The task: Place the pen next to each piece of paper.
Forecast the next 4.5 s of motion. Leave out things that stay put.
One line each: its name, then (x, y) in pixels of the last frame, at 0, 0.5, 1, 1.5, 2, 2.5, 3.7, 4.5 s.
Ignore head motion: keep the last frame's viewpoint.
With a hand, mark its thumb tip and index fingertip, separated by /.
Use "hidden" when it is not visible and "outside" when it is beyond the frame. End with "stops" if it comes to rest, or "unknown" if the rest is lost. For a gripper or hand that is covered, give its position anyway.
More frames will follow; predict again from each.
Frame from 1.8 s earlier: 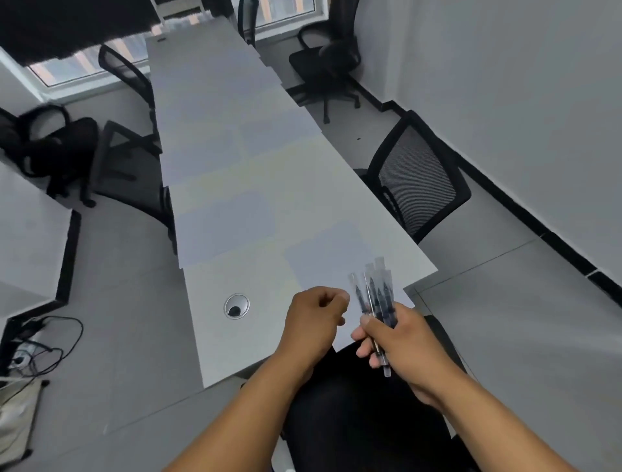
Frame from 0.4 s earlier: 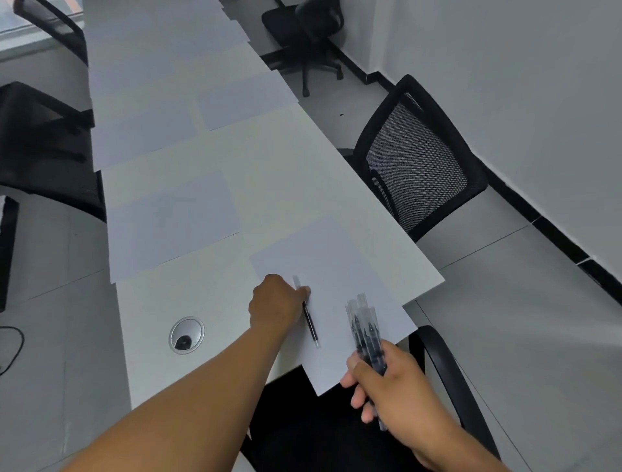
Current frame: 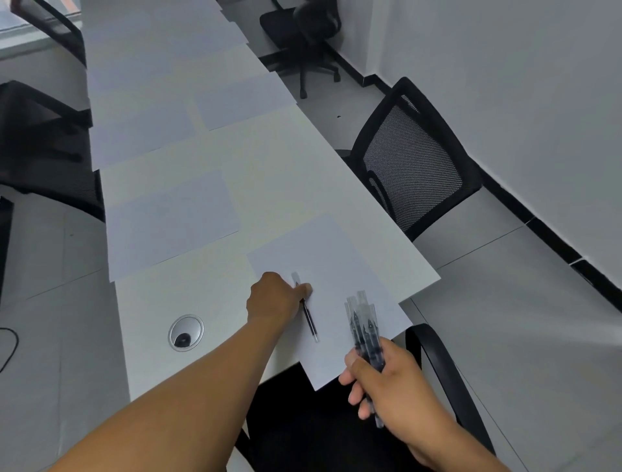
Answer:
bunch of black pens with clear caps: (367, 347) (382, 339) (288, 361) hidden hidden outside outside (125, 180)
left hand: (306, 287)/(284, 298) (301, 297)/(274, 314) (160, 327)/(125, 390) unknown
right hand: (352, 355)/(350, 360) (360, 347)/(362, 360) (253, 384)/(258, 399) unknown

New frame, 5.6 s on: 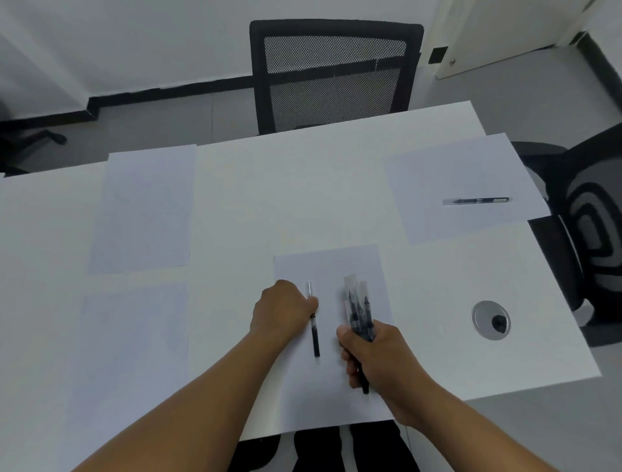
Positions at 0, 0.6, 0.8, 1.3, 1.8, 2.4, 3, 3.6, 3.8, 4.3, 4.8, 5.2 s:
bunch of black pens with clear caps: (361, 326) (361, 324) (357, 325) (335, 339) (345, 422) outside outside (44, 427) (57, 416) (118, 402) (130, 394) (131, 390)
black pen with clear cap: hidden hidden hidden hidden hidden hidden hidden (1, 428) (29, 417) (69, 405) (95, 385) (104, 378)
left hand: (308, 305)/(292, 309) (312, 302)/(290, 309) (303, 297)/(284, 309) (283, 307)/(262, 334) (250, 428)/outside outside outside outside (28, 388)/(32, 411) (64, 354)/(70, 374) (91, 353)/(88, 374) (106, 340)/(97, 364)
right hand: (341, 327)/(345, 345) (339, 327)/(343, 344) (336, 330)/(344, 350) (305, 344)/(306, 354) (300, 439)/(300, 439) outside outside outside/(27, 442) (10, 431)/(42, 432) (85, 413)/(93, 419) (98, 405)/(106, 409) (101, 400)/(109, 405)

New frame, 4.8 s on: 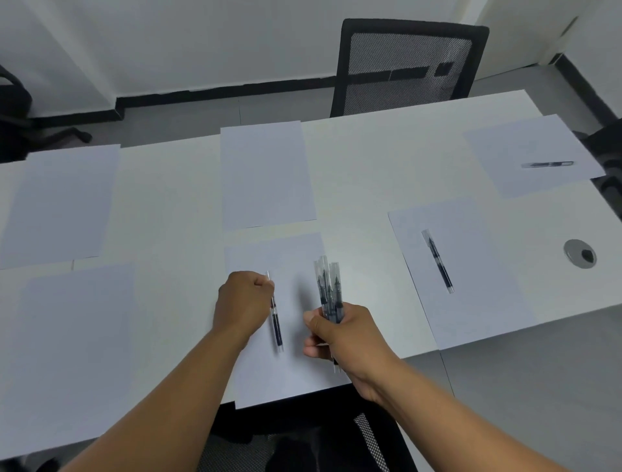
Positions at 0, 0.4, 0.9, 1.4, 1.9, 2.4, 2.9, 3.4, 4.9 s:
bunch of black pens with clear caps: (330, 306) (325, 305) (328, 305) (317, 306) (293, 309) (315, 376) outside outside outside
left hand: (263, 287)/(263, 304) (262, 281)/(262, 299) (266, 283)/(261, 287) (258, 280)/(251, 288) (233, 270)/(225, 282) (215, 325)/(202, 348) outside outside outside
right hand: (305, 316)/(308, 321) (300, 315)/(306, 321) (303, 315)/(307, 321) (291, 312)/(293, 325) (261, 318)/(268, 331) (270, 404)/(277, 405) outside outside outside

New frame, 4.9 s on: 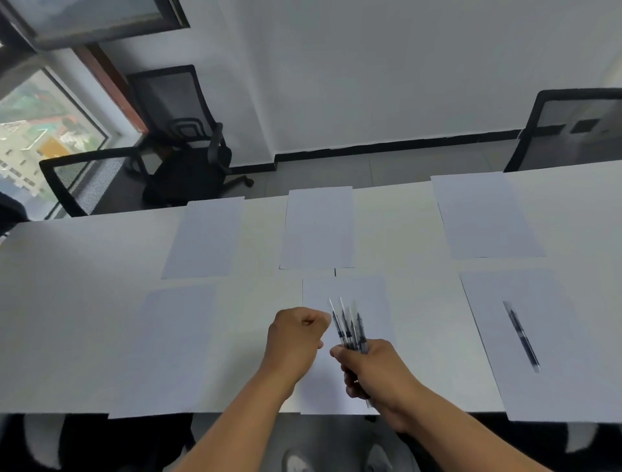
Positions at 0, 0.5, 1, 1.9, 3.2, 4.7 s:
bunch of black pens with clear caps: (352, 343) (355, 336) (369, 335) (374, 337) (149, 376) (148, 341)
left hand: (324, 315)/(331, 321) (333, 312)/(337, 317) (326, 309)/(327, 316) (331, 307)/(324, 314) (77, 389)/(64, 424) (133, 313)/(135, 323)
right hand: (336, 355)/(346, 360) (336, 339)/(341, 350) (354, 341)/(353, 354) (360, 344)/(356, 355) (124, 393)/(128, 402) (129, 348)/(134, 357)

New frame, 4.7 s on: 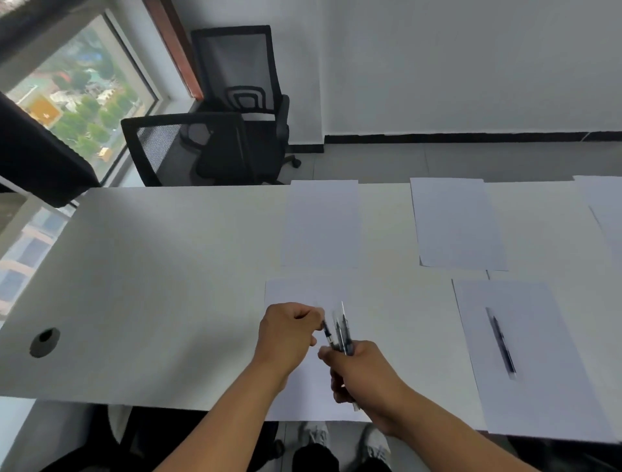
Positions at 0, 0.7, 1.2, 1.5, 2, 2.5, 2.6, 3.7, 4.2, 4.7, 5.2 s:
bunch of black pens with clear caps: (345, 345) (348, 350) (348, 348) (346, 346) (347, 346) (352, 338) (358, 334) hidden hidden hidden hidden
black pen with clear cap: (329, 337) (296, 342) (296, 340) (295, 339) (294, 338) (292, 340) (292, 340) hidden hidden hidden hidden
left hand: (318, 310)/(325, 323) (289, 319)/(282, 325) (293, 314)/(283, 322) (297, 314)/(287, 323) (297, 312)/(287, 321) (299, 308)/(285, 317) (306, 302)/(291, 310) outside unknown
right hand: (323, 352)/(332, 363) (327, 347)/(327, 362) (329, 344)/(327, 358) (328, 343)/(326, 356) (327, 343)/(326, 356) (332, 333)/(329, 347) (337, 330)/(334, 343) unknown

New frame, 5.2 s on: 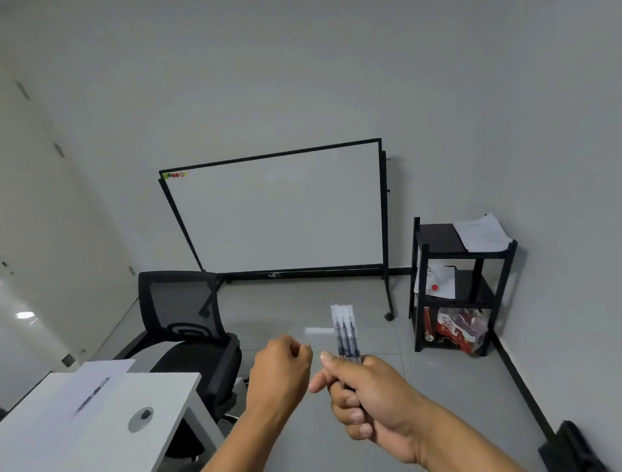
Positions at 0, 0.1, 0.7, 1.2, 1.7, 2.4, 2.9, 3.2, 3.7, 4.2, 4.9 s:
bunch of black pens with clear caps: (348, 350) (352, 310) (311, 210) (275, 170) (240, 160) (167, 166) (110, 176) (65, 184) outside outside outside
left hand: (302, 345)/(296, 369) (307, 316)/(303, 335) (288, 222)/(288, 233) (256, 184)/(256, 193) (227, 176)/(228, 181) (155, 177)/(158, 181) (98, 188)/(102, 191) (57, 198)/(62, 199) outside outside outside
right hand: (322, 357)/(315, 394) (329, 322)/(332, 347) (299, 221)/(307, 225) (266, 179)/(271, 180) (234, 167)/(240, 167) (164, 173)/(169, 173) (108, 183)/(114, 182) (66, 191)/(73, 189) outside outside outside

